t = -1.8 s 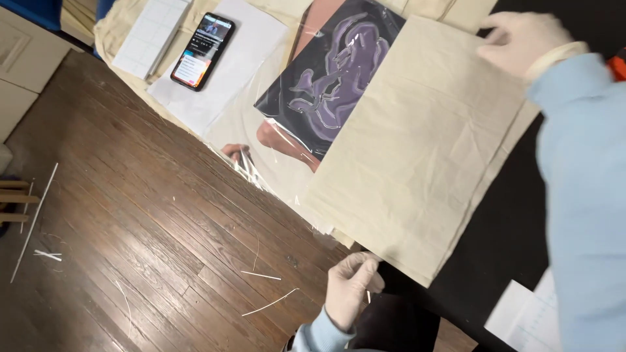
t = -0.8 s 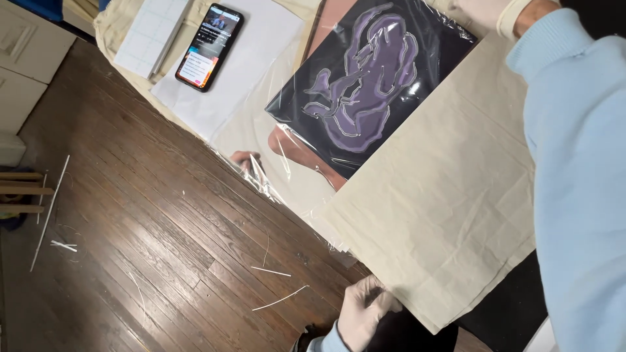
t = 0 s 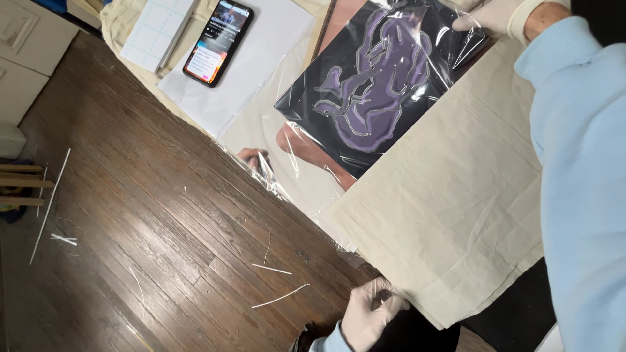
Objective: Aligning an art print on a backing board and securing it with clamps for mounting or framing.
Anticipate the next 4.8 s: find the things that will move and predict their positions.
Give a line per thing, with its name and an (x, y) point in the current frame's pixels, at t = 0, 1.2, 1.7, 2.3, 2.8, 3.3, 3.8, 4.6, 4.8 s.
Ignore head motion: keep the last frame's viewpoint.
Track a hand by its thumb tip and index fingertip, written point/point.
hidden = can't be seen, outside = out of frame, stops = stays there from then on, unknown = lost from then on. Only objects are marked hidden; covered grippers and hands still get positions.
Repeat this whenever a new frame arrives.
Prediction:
purple figure art print: (379, 80) hidden hidden hidden outside outside outside outside outside
folded beige cloth: (460, 196) outside stops
left hand: (398, 297)/(399, 301) outside unknown

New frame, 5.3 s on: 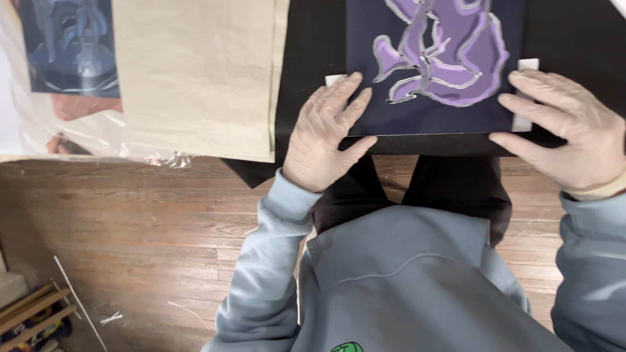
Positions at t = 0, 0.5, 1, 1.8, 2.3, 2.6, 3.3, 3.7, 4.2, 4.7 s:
purple figure art print: (433, 49) (438, 45) (434, 49) (423, 56) (424, 57) (433, 55) (431, 70) (420, 69) stops
left hand: (374, 138)/(369, 90) (375, 139)/(371, 90) (368, 139)/(369, 88) (362, 138)/(358, 90) (363, 140)/(362, 92) (367, 142)/(367, 92) (363, 139)/(367, 90) (365, 141)/(355, 91) (366, 142)/(354, 94) (367, 140)/(365, 87)
right hand: (494, 134)/(508, 96) (503, 130)/(512, 94) (499, 129)/(507, 93) (490, 131)/(494, 94) (489, 131)/(495, 93) (498, 131)/(504, 94) (494, 133)/(500, 104) (484, 129)/(494, 107) (487, 131)/(494, 106) (484, 133)/(475, 107)

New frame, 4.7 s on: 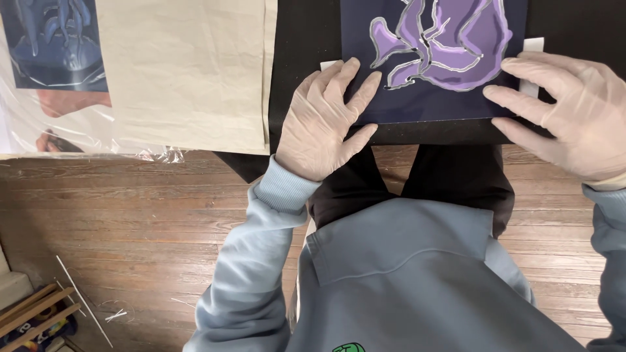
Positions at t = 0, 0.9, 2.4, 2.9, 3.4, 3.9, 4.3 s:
purple figure art print: (433, 45) outside (428, 3) (417, 14) (421, 9) (439, 9) (431, 3)
left hand: (376, 125)/(375, 69) (372, 137)/(395, 74) (443, 9)/outside outside (434, 22)/outside (436, 20)/outside (433, 19)/outside
right hand: (499, 118)/(491, 90) (487, 131)/(487, 94) (460, 125)/(458, 94) (460, 128)/(455, 101) (452, 87)/(443, 75) (461, 17)/outside outside

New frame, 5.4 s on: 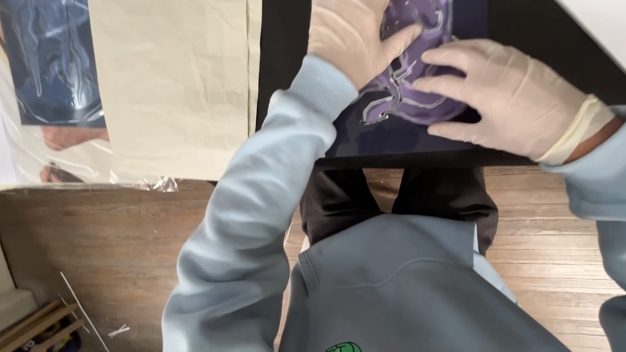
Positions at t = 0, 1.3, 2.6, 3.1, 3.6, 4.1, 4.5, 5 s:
white rectangular board strip: (601, 24) (601, 24) (601, 24) (617, 8) (494, 110) (418, 109) stops
left hand: (416, 25)/outside (369, 127)/(386, 69) (391, 83)/(419, 42) (388, 81)/(416, 44) (389, 79)/(408, 43) (376, 60)/(416, 40) (384, 54)/(419, 38) (427, 86)/(411, 43)
right hand: (434, 132)/(420, 83) (443, 127)/(431, 69) (441, 128)/(429, 75) (611, 55)/outside (553, 137)/(540, 87) (451, 154)/(431, 106) (443, 151)/(427, 105) (446, 147)/(424, 103)

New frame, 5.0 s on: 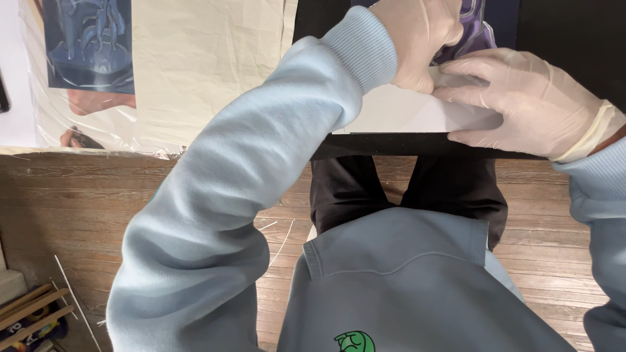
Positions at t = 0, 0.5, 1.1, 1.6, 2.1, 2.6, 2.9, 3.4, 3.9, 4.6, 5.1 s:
white rectangular board strip: (428, 100) (422, 101) (428, 111) stops
left hand: (442, 79)/(427, 36) (417, 80)/(425, 38) (407, 95)/(421, 48) (408, 90)/(423, 45) (412, 82)/(424, 50) (412, 87)/(431, 47) (410, 87)/(422, 54) (411, 89)/(426, 50) (409, 93)/(425, 54) (412, 92)/(426, 50) (413, 88)/(425, 52)
right hand: (459, 134)/(439, 89) (453, 135)/(438, 91) (488, 111)/(468, 92) (477, 143)/(462, 94) (476, 142)/(465, 87) (475, 143)/(463, 89) (476, 144)/(466, 89) (476, 144)/(464, 90) (475, 150)/(449, 108) (480, 144)/(449, 104) (479, 140)/(451, 101)

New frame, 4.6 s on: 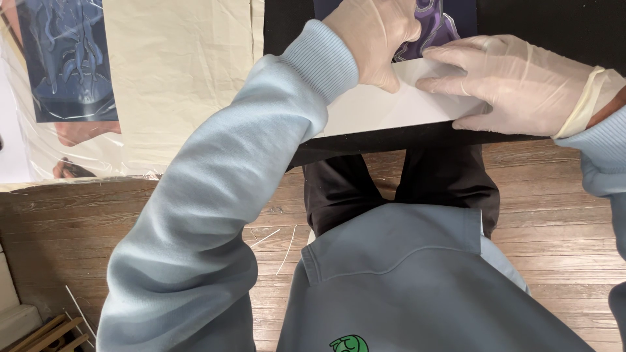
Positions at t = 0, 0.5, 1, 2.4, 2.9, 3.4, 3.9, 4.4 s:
left hand: (389, 77)/(397, 32) (389, 72)/(397, 34) (383, 78)/(395, 34) (378, 110)/(386, 89) (375, 108)/(389, 88) (374, 110)/(388, 93) (380, 112)/(380, 103) (380, 108)/(372, 105)
right hand: (461, 122)/(425, 83) (459, 117)/(426, 81) (437, 132)/(414, 94) (431, 109)/(414, 92) (432, 116)/(412, 92) (436, 119)/(410, 93) (436, 120)/(410, 93) (433, 112)/(410, 92)

